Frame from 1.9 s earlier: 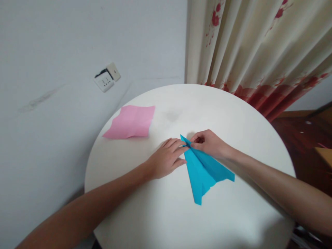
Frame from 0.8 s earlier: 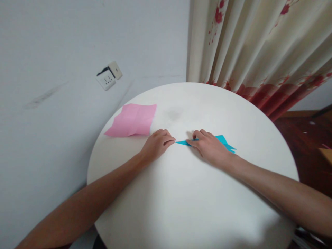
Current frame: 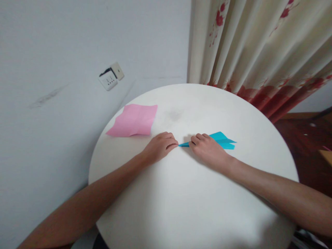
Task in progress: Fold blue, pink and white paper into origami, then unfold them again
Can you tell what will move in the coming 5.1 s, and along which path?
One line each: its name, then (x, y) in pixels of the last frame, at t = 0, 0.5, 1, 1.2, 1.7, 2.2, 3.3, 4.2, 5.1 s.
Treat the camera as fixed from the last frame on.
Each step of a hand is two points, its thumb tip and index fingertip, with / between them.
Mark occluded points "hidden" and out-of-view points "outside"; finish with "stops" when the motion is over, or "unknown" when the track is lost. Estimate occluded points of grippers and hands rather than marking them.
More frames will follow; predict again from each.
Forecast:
blue folded paper: (211, 142) (214, 145) (215, 147) (214, 147) (213, 143) (209, 143) (207, 145) (210, 149) (206, 138)
left hand: (177, 145)/(178, 147) (179, 147)/(180, 148) (181, 147)/(182, 149) (181, 147)/(181, 149) (183, 144)/(183, 144) (182, 145)/(180, 146) (178, 140)/(180, 136) (177, 138)/(178, 140) (175, 137)/(175, 140)
right hand: (197, 147)/(195, 149) (198, 147)/(198, 151) (196, 148)/(194, 152) (194, 149)/(193, 152) (190, 144)/(188, 147) (189, 146)/(186, 147) (188, 143)/(186, 143) (188, 145)/(184, 146) (189, 142)/(186, 145)

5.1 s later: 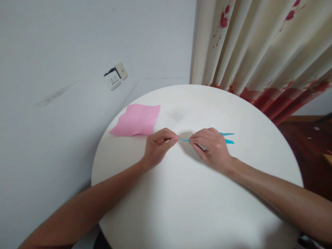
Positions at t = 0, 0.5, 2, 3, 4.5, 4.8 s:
blue folded paper: (210, 139) (211, 140) (204, 131) (203, 135) (202, 129) (201, 129)
left hand: (179, 138)/(178, 140) (183, 144)/(184, 142) (173, 133)/(172, 137) (174, 143)/(177, 143) (190, 143)/(191, 128) (190, 143)/(190, 128)
right hand: (193, 142)/(189, 145) (192, 143)/(189, 146) (216, 116)/(220, 121) (183, 152)/(184, 135) (192, 135)/(192, 124) (209, 126)/(215, 117)

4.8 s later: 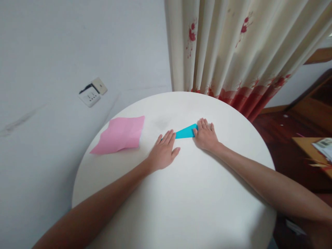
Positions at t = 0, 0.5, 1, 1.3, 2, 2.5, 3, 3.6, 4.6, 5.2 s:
right hand: (194, 129)/(198, 120) (179, 142)/(176, 131) unknown

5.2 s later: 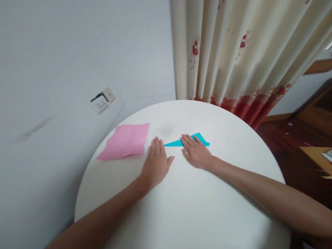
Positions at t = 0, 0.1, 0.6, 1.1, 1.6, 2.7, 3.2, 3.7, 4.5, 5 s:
left hand: (173, 155)/(162, 140) (178, 157)/(174, 140) (181, 160)/(179, 145) (181, 160)/(180, 144) (176, 154)/(177, 146) (174, 150)/(176, 150) (174, 150)/(176, 151) (174, 148)/(176, 150) (173, 147)/(176, 148) (172, 150)/(179, 144)
right hand: (183, 150)/(181, 138) (182, 150)/(180, 138) (190, 142)/(194, 132) (182, 152)/(178, 141) (181, 155)/(179, 142) (182, 155)/(179, 147) (184, 152)/(179, 147) (178, 159)/(175, 147) (177, 159)/(179, 141) (177, 159)/(178, 142)

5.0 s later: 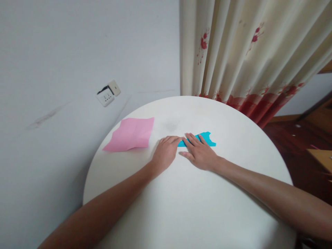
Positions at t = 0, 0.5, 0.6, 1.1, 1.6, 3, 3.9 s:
left hand: (176, 145)/(184, 139) (185, 157)/(184, 142) (185, 158)/(182, 142) (177, 159)/(169, 144) (185, 154)/(185, 141) stops

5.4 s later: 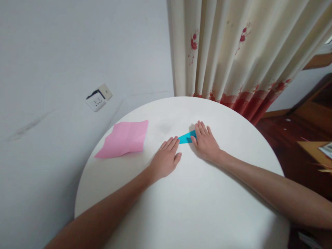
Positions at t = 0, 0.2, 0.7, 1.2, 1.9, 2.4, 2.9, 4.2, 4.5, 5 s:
blue folded paper: (190, 137) (191, 137) (191, 137) (191, 137) (190, 137) (191, 137) (191, 138) (190, 143) stops
left hand: (181, 154)/(181, 141) (181, 153)/(181, 140) (182, 154)/(180, 140) (175, 158)/(163, 143) (181, 154)/(179, 141) (181, 155)/(179, 141) (181, 155)/(179, 141) (176, 150)/(178, 147) (177, 149)/(178, 148) (177, 150)/(177, 149)
right hand: (191, 138)/(194, 125) (183, 148)/(180, 136) (181, 150)/(179, 138) unknown

